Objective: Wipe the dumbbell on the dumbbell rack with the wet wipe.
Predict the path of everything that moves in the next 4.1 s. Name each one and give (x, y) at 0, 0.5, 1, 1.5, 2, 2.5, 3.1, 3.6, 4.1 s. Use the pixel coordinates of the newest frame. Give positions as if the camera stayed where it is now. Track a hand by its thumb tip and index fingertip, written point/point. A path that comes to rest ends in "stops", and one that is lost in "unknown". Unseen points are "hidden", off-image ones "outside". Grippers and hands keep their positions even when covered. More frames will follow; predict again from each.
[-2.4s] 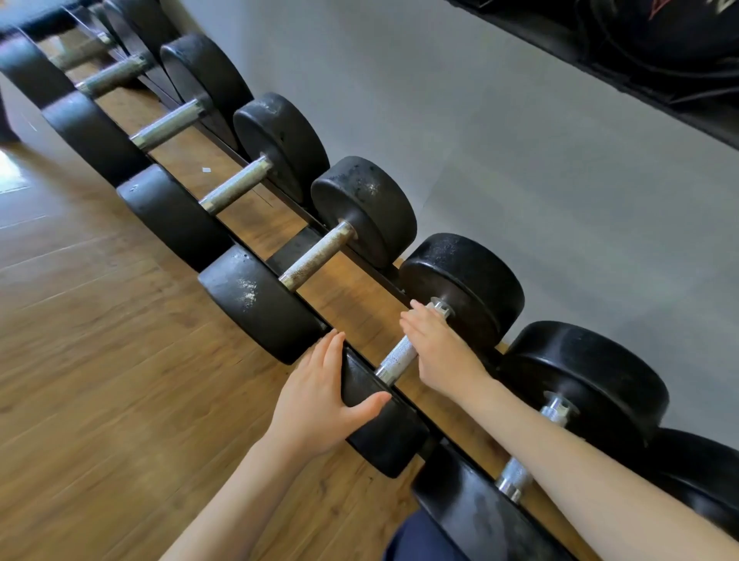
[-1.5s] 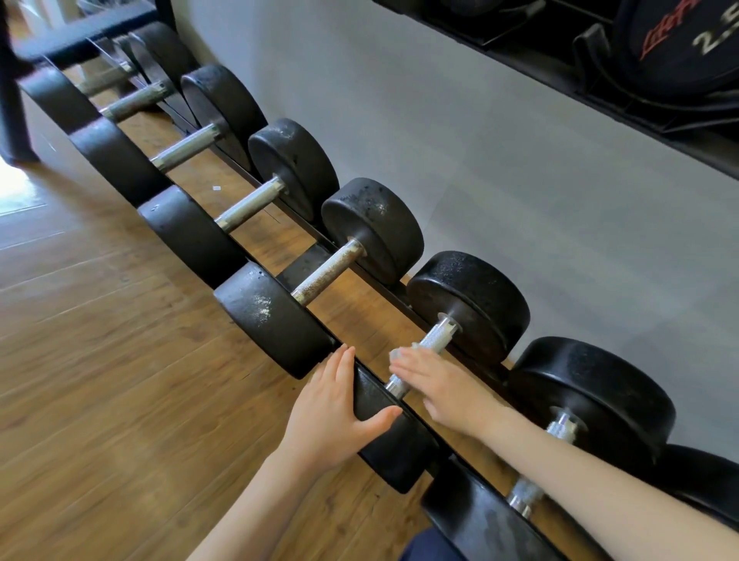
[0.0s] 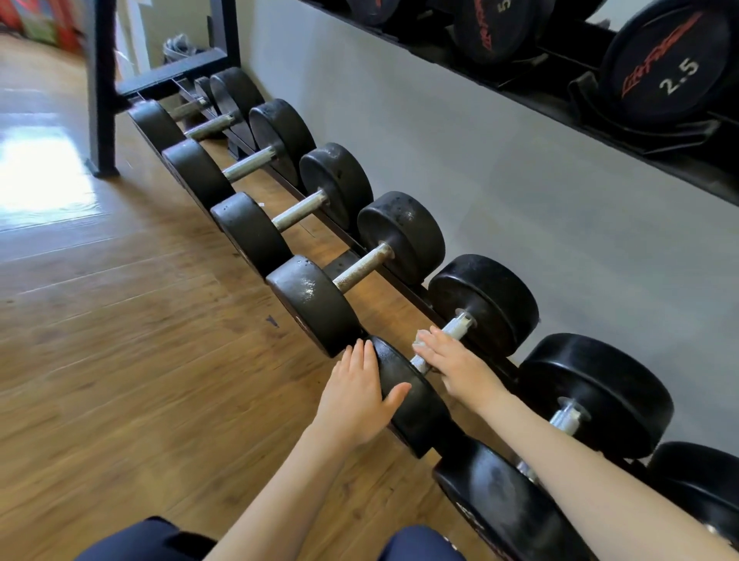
white wet wipe: (421, 341) (422, 342) (423, 345) (310, 299) (294, 266) (289, 272) (284, 268) (286, 276) (289, 274)
left hand: (406, 374)/(368, 327) (345, 341)/(311, 305) (323, 297)/(281, 246) (313, 306)/(288, 270) (297, 311)/(267, 255) (322, 312)/(269, 259) (323, 316)/(269, 262) (320, 315)/(270, 264) (324, 320)/(265, 263)
right hand: (445, 365)/(417, 340) (448, 379)/(418, 348) (449, 374)/(414, 343) (314, 335)/(306, 302) (289, 282)/(299, 266) (289, 291)/(296, 285) (288, 273)/(274, 247) (294, 282)/(280, 262) (290, 267)/(275, 245)

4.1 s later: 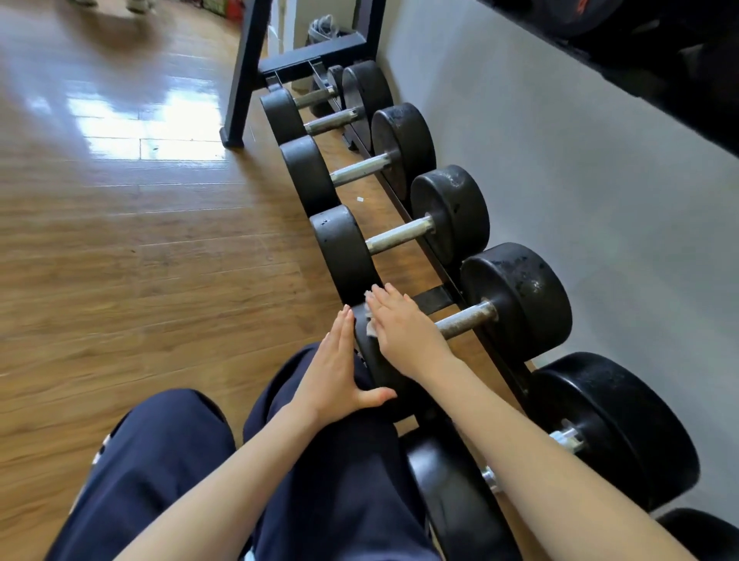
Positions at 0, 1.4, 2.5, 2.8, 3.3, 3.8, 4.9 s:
white wet wipe: (373, 320) (391, 347) (496, 262) (529, 270) (542, 284) (539, 282) (512, 250)
left hand: (397, 388)/(351, 302) (395, 364)/(367, 304) (422, 322)/(404, 277) (423, 320)/(406, 274) (423, 318)/(406, 273) (427, 322)/(408, 277) (425, 325)/(405, 284)
right hand: (376, 314)/(365, 283) (415, 372)/(386, 350) (483, 276)/(494, 246) (505, 284)/(541, 257) (494, 296)/(554, 274) (498, 295)/(553, 262) (492, 263)/(511, 230)

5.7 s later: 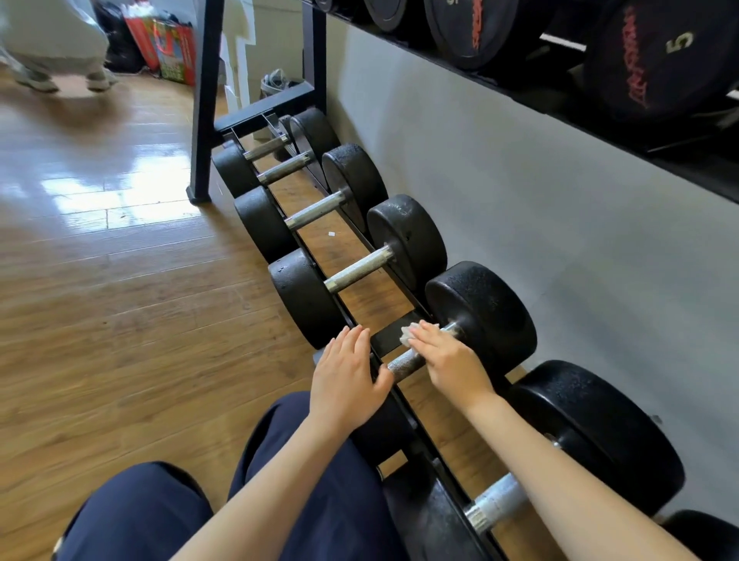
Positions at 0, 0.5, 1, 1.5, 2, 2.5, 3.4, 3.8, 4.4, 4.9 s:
white wet wipe: (410, 335) (420, 336) (392, 356) (408, 344) (390, 356) (400, 366) (413, 348) (396, 364) (394, 359) (432, 365)
left hand: (387, 354)/(367, 314) (387, 362)/(353, 319) (387, 362)/(354, 323) (387, 363)/(356, 324) (386, 363)/(355, 325) (387, 363)/(356, 322) (385, 362)/(355, 333) (386, 362)/(355, 333) (386, 362)/(356, 323) (387, 361)/(355, 329)
right hand: (433, 363)/(410, 338) (421, 381)/(418, 338) (408, 389)/(393, 358) (409, 356)/(403, 335) (396, 384)/(393, 369) (389, 386)/(385, 365) (421, 364)/(412, 347) (407, 371)/(396, 353) (392, 353)/(386, 349) (436, 363)/(431, 356)

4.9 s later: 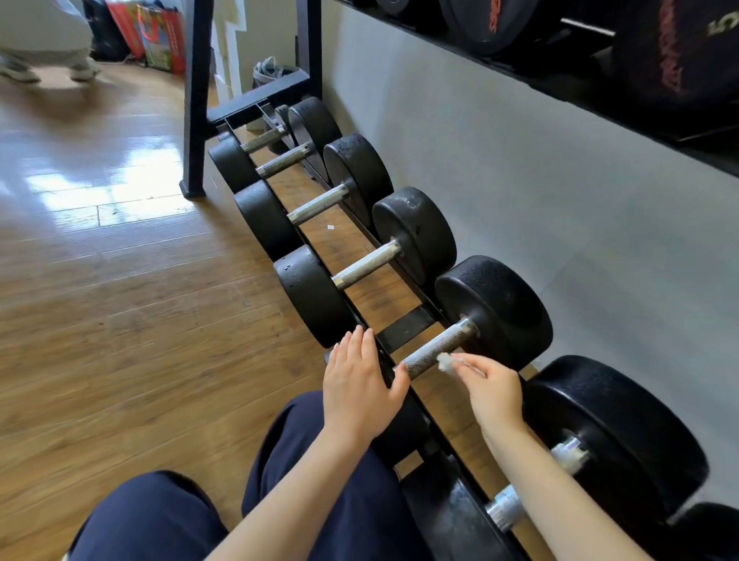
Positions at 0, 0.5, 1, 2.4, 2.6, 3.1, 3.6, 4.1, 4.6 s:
white wet wipe: (447, 363) (446, 355) (438, 356) (435, 356) (436, 364) (454, 357) (444, 347) (417, 352) (431, 345)
left hand: (403, 361)/(367, 328) (401, 360)/(367, 320) (401, 363)/(366, 335) (402, 362)/(367, 326) (403, 362)/(367, 330) (403, 364)/(368, 324) (403, 360)/(368, 322) (400, 365)/(368, 344) (400, 364)/(368, 344)
right hand: (451, 361)/(446, 354) (450, 351)/(443, 347) (435, 350)/(436, 351) (423, 347)/(428, 343) (431, 348)/(434, 347) (450, 337)/(446, 336) (441, 351)/(434, 332) (436, 363)/(425, 336) (441, 366)/(426, 342)

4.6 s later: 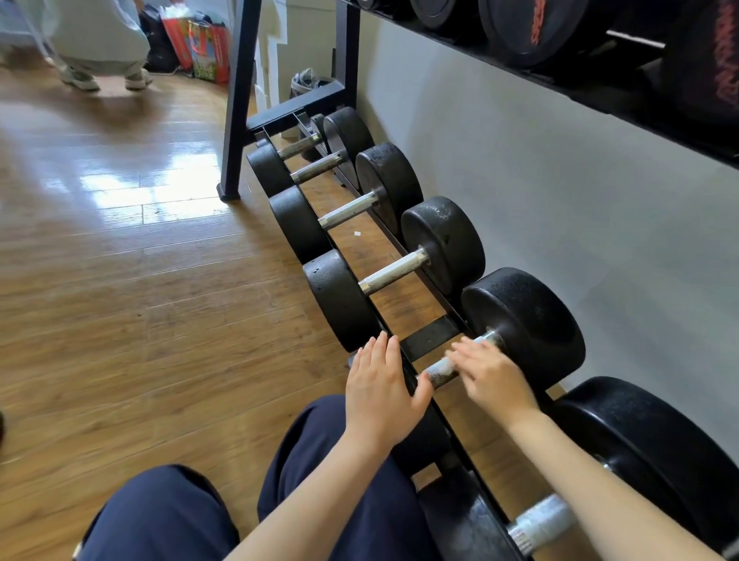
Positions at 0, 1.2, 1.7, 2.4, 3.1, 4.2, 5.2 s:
white wet wipe: (455, 356) hidden hidden (427, 336) (316, 274) (318, 291) (319, 263)
left hand: (423, 373)/(392, 350) (425, 371)/(391, 342) (425, 372)/(391, 337) (411, 355)/(388, 313) (335, 306)/(297, 264) (338, 312)/(287, 253) (340, 312)/(298, 261)
right hand: (465, 379)/(451, 353) (461, 379)/(448, 342) (466, 363)/(457, 338) (428, 348)/(422, 320) (329, 271)/(311, 263) (340, 310)/(327, 292) (329, 262)/(323, 257)

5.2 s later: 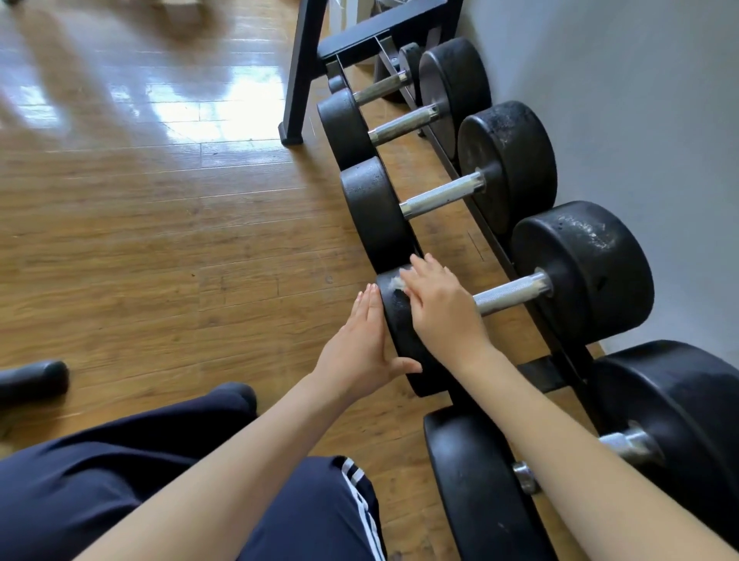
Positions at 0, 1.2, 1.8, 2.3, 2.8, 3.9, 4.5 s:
white wet wipe: (401, 283) (398, 323) (418, 325) (411, 317) (476, 303) (587, 256) (592, 266)
left hand: (422, 361)/(374, 276) (406, 381)/(388, 274) (376, 374)/(393, 275) (375, 344)/(398, 258) (418, 337)/(430, 246) (461, 287)/(465, 235) (461, 287)/(466, 235)
right hand: (415, 287)/(407, 273) (422, 342)/(410, 313) (410, 357)/(432, 316) (403, 334)/(436, 302) (476, 320)/(491, 286) (565, 275)/(606, 249) (573, 296)/(600, 270)

